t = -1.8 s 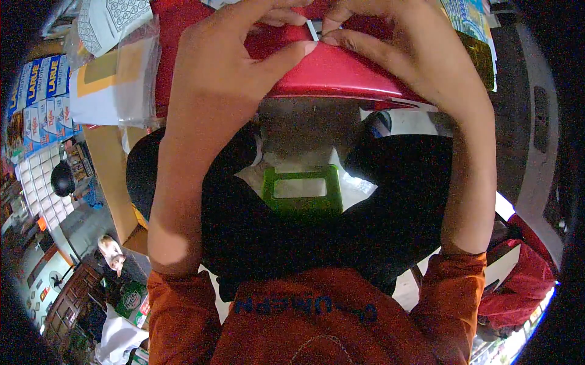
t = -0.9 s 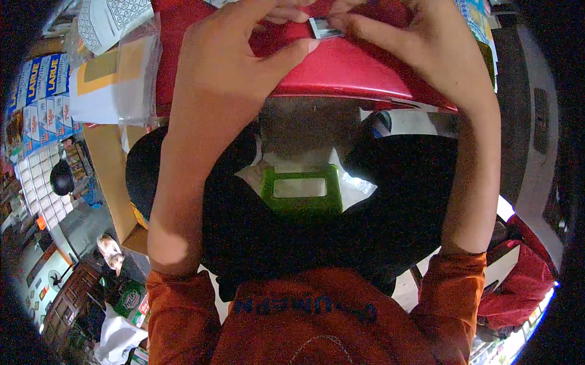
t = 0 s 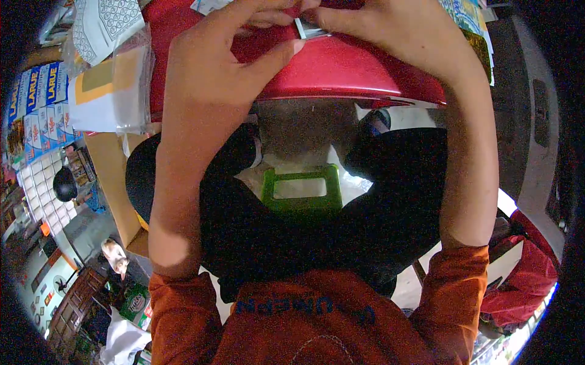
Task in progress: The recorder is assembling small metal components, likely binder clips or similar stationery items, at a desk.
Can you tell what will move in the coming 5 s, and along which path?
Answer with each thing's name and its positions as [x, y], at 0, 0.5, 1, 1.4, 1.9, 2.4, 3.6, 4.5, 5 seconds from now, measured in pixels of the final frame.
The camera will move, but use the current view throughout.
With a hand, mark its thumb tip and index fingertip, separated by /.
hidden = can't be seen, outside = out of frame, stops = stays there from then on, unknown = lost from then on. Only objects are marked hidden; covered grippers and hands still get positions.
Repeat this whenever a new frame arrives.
left hand: [305, 39]/[292, 4] [296, 43]/[283, 8] [309, 40]/outside [315, 31]/outside [322, 18]/outside [305, 16]/outside [307, 22]/outside [302, 24]/outside [301, 22]/outside
right hand: [323, 18]/[327, 5] [324, 14]/[327, 5] [342, 7]/outside [338, 8]/outside [338, 7]/outside [337, 18]/outside [337, 20]/outside [336, 21]/outside [337, 21]/[341, 0]

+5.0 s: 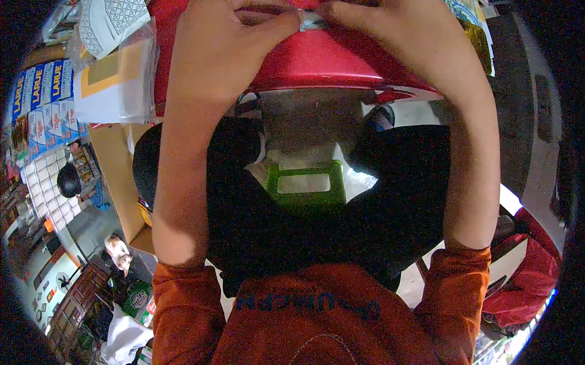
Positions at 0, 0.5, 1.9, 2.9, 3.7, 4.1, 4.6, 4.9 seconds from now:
left hand: [304, 15]/outside [308, 14]/outside [304, 13]/outside [311, 31]/outside [306, 24]/outside [154, 291]/[400, 287] [391, 127]/[481, 156] [406, 67]/[426, 170]
right hand: [337, 13]/outside [342, 29]/[341, 2] [330, 33]/[334, 14] [341, 31]/[328, 3] outside outside outside outside

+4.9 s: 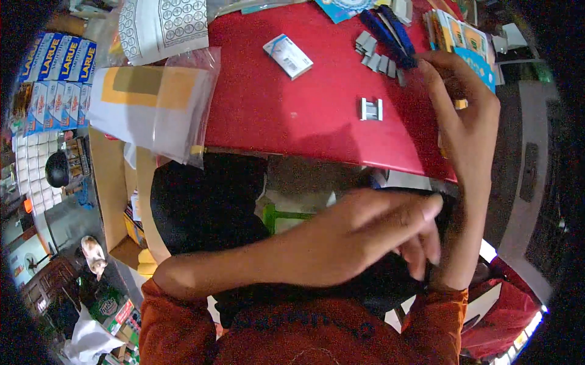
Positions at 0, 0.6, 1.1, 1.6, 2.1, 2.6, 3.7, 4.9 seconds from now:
short silver staple strip: [401, 78] [401, 78] [400, 75] [387, 88] stops
left hand: [439, 202]/[428, 254] [380, 33]/[339, 43] [343, 99]/[347, 75] [347, 124]/[364, 86] [349, 122]/[356, 96] stops
right hand: [425, 71]/[425, 62] [415, 82]/[417, 70] [413, 92]/[421, 82] [414, 96]/[413, 81] [407, 100]/[407, 82] [402, 99]/[402, 83] stops

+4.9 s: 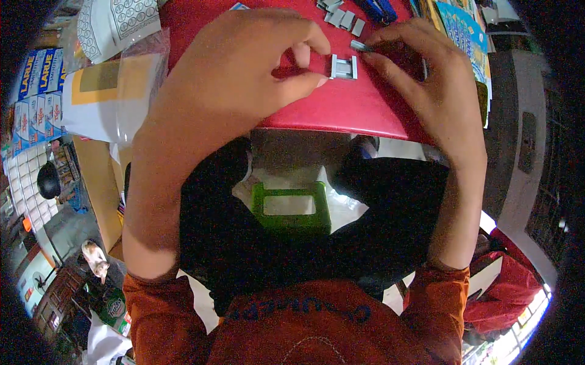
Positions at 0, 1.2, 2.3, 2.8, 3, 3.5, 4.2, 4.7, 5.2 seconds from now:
short silver staple strip: [359, 46] [363, 59] hidden [348, 70] [360, 61] [372, 51] [346, 105] [337, 104] [337, 101]
left hand: [315, 81]/[321, 56] [330, 78]/[322, 47] [324, 75]/[324, 48] [346, 100]/[328, 75] [352, 80]/[341, 62] [353, 60]/[351, 44] [320, 66]/[327, 50] [319, 71]/[315, 50] [323, 71]/[323, 49]
right hand: [379, 59]/[379, 41] [387, 70]/[379, 55] [368, 89]/[362, 76] [372, 79]/[365, 65] [379, 73]/[374, 55] [395, 69]/[393, 50] [367, 123]/[364, 99] [357, 125]/[349, 98] [358, 124]/[350, 94]

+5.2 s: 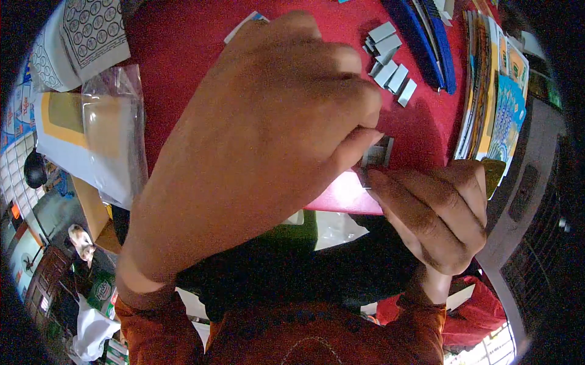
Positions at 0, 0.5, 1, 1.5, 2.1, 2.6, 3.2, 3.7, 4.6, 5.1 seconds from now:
short silver staple strip: [363, 178] [363, 173] [364, 167] [374, 159] stops
short silver staple strip: [407, 92] [407, 92] [407, 92] [407, 92] [407, 92] [405, 86] [407, 96] [412, 95] [410, 105] [415, 99]
left hand: [357, 141]/[370, 124] [354, 137]/[360, 119] [359, 142]/[366, 120] [349, 129]/[356, 114] [332, 160]/[381, 111] [334, 156]/[366, 118] [344, 155]/[363, 124] [342, 155]/[362, 124] [358, 167]/[374, 137] [347, 160]/[365, 137]
right hand: [376, 198]/[381, 184] [374, 194]/[381, 178] [376, 192]/[382, 173] [394, 179]/[408, 159] [424, 120]/[434, 94] [415, 111]/[429, 89] [432, 125]/[434, 99] [423, 122]/[430, 98] [435, 122]/[439, 107] [444, 121]/[445, 104]

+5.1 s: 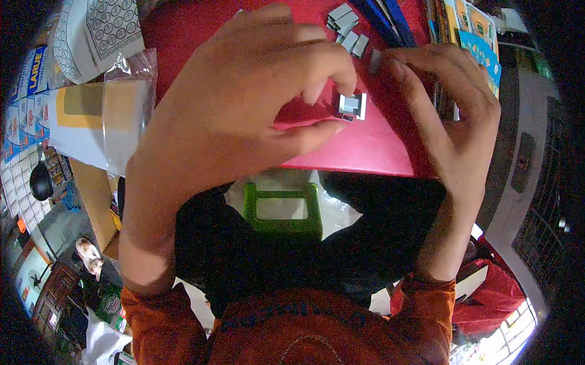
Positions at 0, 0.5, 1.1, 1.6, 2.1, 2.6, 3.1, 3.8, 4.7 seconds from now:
short silver staple strip: [375, 61] [372, 58] [374, 72] [370, 68] [353, 75] [346, 82] [351, 71] [389, 90] [418, 107]
left hand: [321, 120]/[331, 94] [318, 117]/[323, 94] [316, 119]/[320, 96] [321, 118]/[329, 81] [329, 116]/[326, 83] [325, 117]/[317, 92] [311, 123]/[332, 78] [364, 111]/[354, 88] [411, 115]/[394, 106]
right hand: [406, 76]/[404, 61] [392, 76]/[393, 52] [391, 87]/[395, 70] [394, 83]/[393, 70] [375, 88]/[375, 74] [369, 95]/[367, 82] [372, 84]/[374, 72] [422, 97]/[419, 84] [443, 125]/[435, 83]

